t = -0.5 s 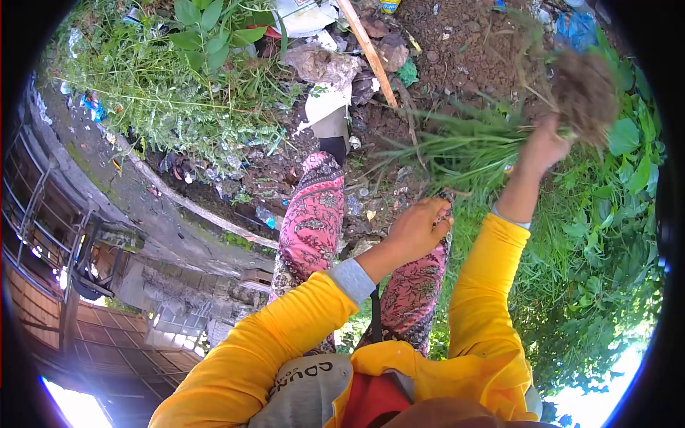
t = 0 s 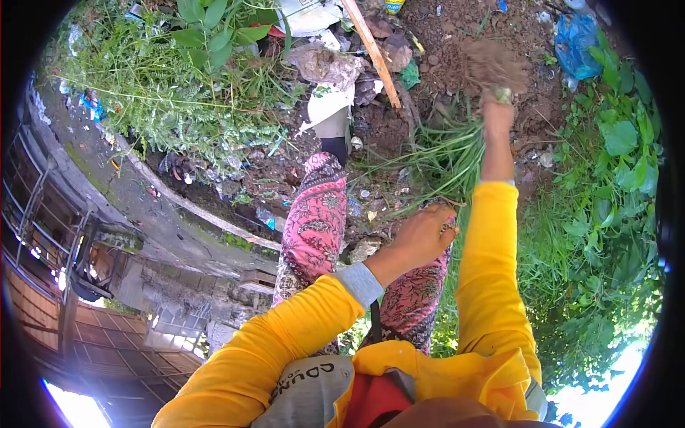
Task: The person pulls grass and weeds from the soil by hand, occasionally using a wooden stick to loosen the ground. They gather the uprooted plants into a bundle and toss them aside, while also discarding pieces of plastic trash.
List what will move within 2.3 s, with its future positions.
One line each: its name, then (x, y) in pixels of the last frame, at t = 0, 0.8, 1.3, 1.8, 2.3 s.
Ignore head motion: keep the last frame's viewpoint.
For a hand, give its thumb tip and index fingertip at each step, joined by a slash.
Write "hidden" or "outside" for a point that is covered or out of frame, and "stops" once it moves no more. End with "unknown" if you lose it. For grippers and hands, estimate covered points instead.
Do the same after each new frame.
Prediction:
clump of long grass with soil-covered roots: (478, 126) (502, 124) (482, 128) (508, 125) (513, 116)
right hand: (485, 88)/(488, 95) (522, 87)/(523, 89) (486, 82)/(495, 90) (508, 80)/(516, 87) (509, 68)/(517, 78)

